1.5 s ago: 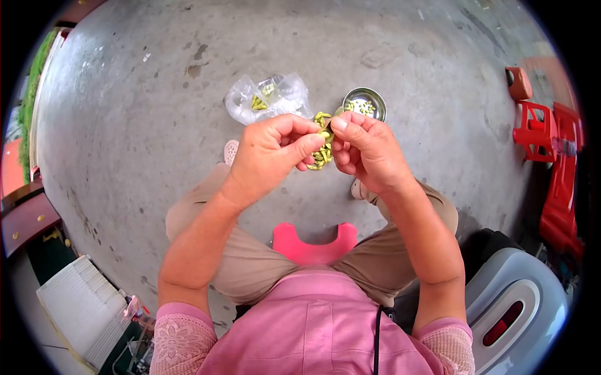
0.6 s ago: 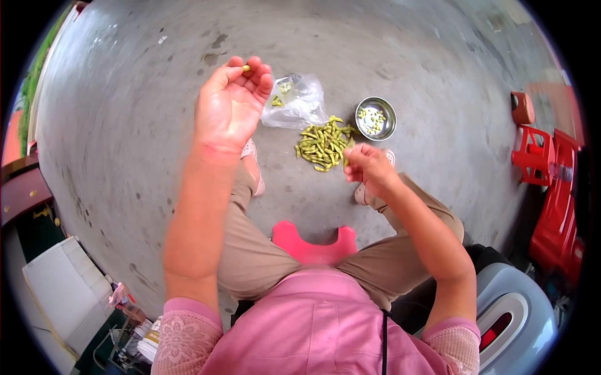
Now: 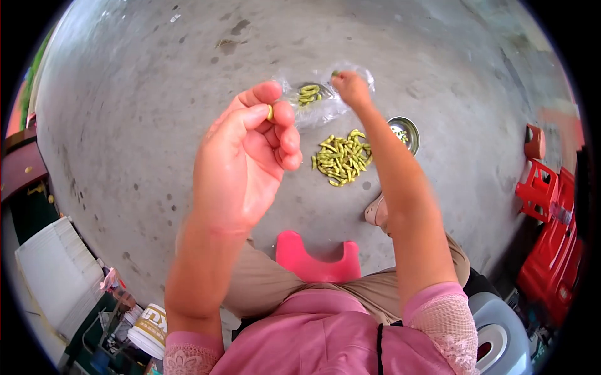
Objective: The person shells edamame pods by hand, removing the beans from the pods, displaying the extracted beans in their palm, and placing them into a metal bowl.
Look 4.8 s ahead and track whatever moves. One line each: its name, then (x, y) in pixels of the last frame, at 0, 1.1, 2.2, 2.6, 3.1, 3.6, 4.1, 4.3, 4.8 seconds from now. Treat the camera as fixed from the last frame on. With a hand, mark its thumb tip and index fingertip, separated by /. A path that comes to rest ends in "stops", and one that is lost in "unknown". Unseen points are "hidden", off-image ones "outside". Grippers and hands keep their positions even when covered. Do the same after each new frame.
clear plastic bag: (317, 97) (367, 139) stops
shelled green edamame beans: (269, 112) (329, 135) (353, 160) (280, 118) (270, 111) (336, 133) (336, 123) (347, 139) (381, 177)
green edamame pod: hidden hidden (387, 176) (317, 174) hidden hidden hidden hidden hidden
green edamame pod: hidden hidden hidden hidden hidden hidden hidden (358, 195) (441, 181)
left hand: (261, 106)/(274, 88) (333, 115)/(343, 101) (369, 136)/(379, 131) (274, 86)/(289, 73) (262, 81)/(280, 68) (333, 98)/(353, 94) (335, 92)/(352, 87) (361, 115)/(370, 109) (426, 183)/(421, 184)
right hand: (332, 80)/(336, 81) (359, 185)/(355, 190) (396, 176)/(386, 179) (321, 175)/(322, 180) (321, 154)/(318, 153) (342, 185)/(344, 188) (345, 184)/(348, 186) (363, 204)/(364, 209) (441, 189)/(440, 189)

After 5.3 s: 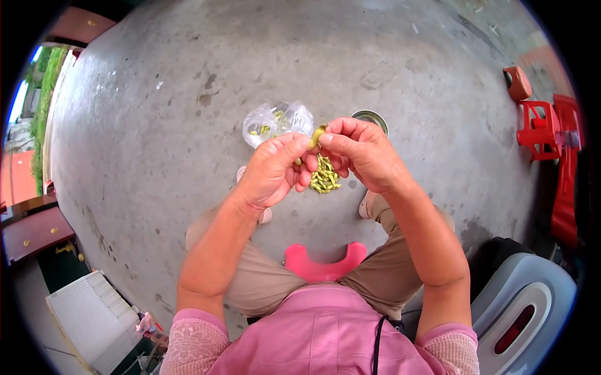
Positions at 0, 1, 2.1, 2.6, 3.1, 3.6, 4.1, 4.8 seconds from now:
shelled green edamame beans: (298, 161) (297, 165) hidden hidden (302, 170) (239, 128) (211, 132) (196, 137)
green edamame pod: (317, 137) (318, 148) (315, 149) (316, 156) (316, 158) (330, 133) (305, 191) hidden
left hand: (303, 137)/(311, 150) (322, 155)/(321, 166) (310, 152)/(315, 166) (309, 142)/(317, 158) (311, 152)/(316, 162) (239, 112)/(255, 104) (206, 119)/(217, 107) (188, 126)/(200, 114)
right hand: (327, 134)/(326, 143) (328, 135)/(327, 149) (323, 130)/(324, 146) (321, 136)/(323, 150) (318, 138)/(329, 153) (341, 119)/(336, 129) (303, 193)/(300, 187) (290, 104)/(289, 109)

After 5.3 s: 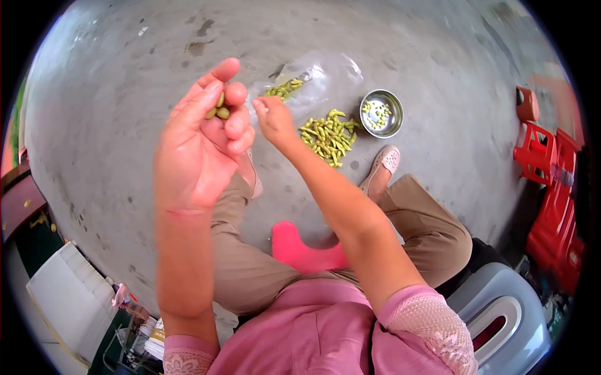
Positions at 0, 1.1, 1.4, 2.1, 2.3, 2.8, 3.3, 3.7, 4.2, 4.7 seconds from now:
clear plastic bag: (306, 84) (322, 93) stops
shelled green edamame beans: (219, 108) (282, 117) (305, 135) (353, 163) (353, 166) (346, 182) (343, 185) (361, 194) (361, 193) (360, 187)
green edamame pod: hidden hidden (342, 126) (400, 151) (393, 156) (379, 172) (375, 178) (391, 182) (388, 169) (382, 169)
left hand: (211, 84)/(235, 63) (276, 89)/(302, 77) (318, 108)/(333, 102) (389, 170)/(386, 166) (393, 179)/(383, 175) (382, 202)/(362, 200) (371, 208)/(355, 203) (392, 208)/(378, 209) (382, 171)/(378, 187) (378, 163)/(373, 181)
right hand: (254, 110)/(255, 108) (337, 133)/(341, 132) (349, 133)/(343, 134) (435, 134)/(419, 139) (410, 160)/(397, 163) (393, 179)/(387, 186) (386, 185)/(384, 192) (398, 184)/(399, 192) (402, 168)/(403, 176) (405, 151)/(396, 166)

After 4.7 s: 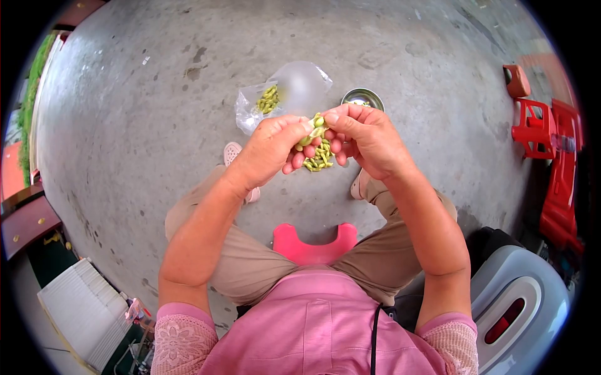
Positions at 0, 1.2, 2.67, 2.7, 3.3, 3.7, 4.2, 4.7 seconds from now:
shelled green edamame beans: (300, 145) (308, 145) (214, 106) (217, 106) (254, 106) (256, 114) (259, 129) (242, 118)
left hand: (310, 122)/(313, 140) (310, 132)/(321, 131) (210, 85)/(227, 74) (212, 86)/(230, 75) (252, 84)/(272, 77) (261, 89)/(275, 84) (262, 102)/(282, 98) (238, 95)/(262, 93)
right hand: (332, 109)/(329, 123) (327, 118)/(331, 128) (318, 133)/(316, 135) (324, 138)/(322, 140) (325, 158)/(332, 159) (323, 158)/(326, 159) (318, 150)/(322, 155) (303, 164)/(309, 157)

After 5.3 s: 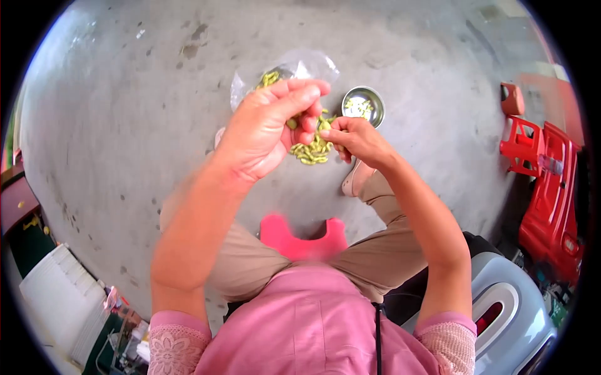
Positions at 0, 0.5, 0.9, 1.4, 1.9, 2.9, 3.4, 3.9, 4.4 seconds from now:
shelled green edamame beans: (292, 122) (309, 123) (322, 124) (322, 131) (327, 137) (328, 151) (328, 158) (325, 158) (206, 81)
green edamame pod: (324, 128) (350, 114) (356, 114) (352, 128) (354, 134) (353, 136) (355, 137) (345, 134) (299, 84)
left hand: (309, 89)/(322, 90) (344, 105)/(341, 127) (348, 124)/(345, 129) (344, 141)/(338, 143) (359, 148)/(345, 150) (355, 131)/(348, 149) (347, 133)/(353, 147) (347, 139)/(354, 145) (201, 52)/(220, 48)
right hand: (324, 134)/(336, 142) (356, 118)/(362, 113) (376, 105)/(371, 107) (364, 132)/(357, 135) (363, 135)/(372, 144) (365, 136)/(373, 145) (371, 130)/(377, 137) (364, 129)/(363, 134) (317, 83)/(318, 88)

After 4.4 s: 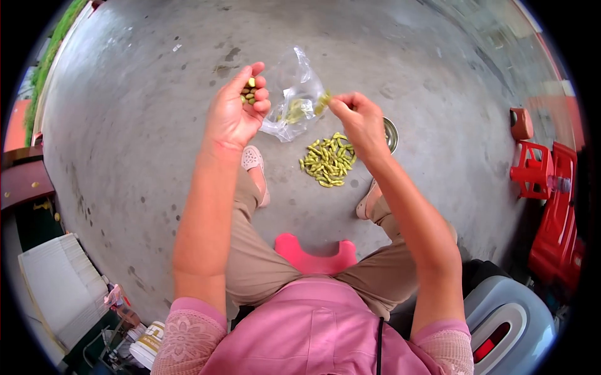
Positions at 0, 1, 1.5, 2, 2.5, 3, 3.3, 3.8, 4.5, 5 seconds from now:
shelled green edamame beans: (249, 92) (336, 149) (343, 150) (332, 139) (338, 137) (339, 144) (341, 148) (337, 144) (337, 155) hidden
green edamame pod: hidden (379, 146) (364, 131) (369, 138) (366, 131) (365, 136) (365, 136) (368, 137) (357, 144) (364, 136)
left hand: (248, 68)/(262, 68) (353, 128)/(360, 132) (363, 129)/(364, 135) (349, 117)/(354, 128) (364, 144)/(362, 144) (358, 148)/(351, 144) (360, 147)/(354, 145) (360, 146)/(355, 150) (345, 143)/(352, 145) (356, 138)/(357, 145)
right hand: (336, 103)/(337, 108) (390, 128)/(376, 116) (392, 126)/(384, 111) (385, 128)/(379, 133) (384, 129)/(377, 136) (367, 142)/(367, 150) (369, 141)/(369, 150) (378, 128)/(373, 140) (371, 136)/(367, 140) (377, 130)/(375, 132)

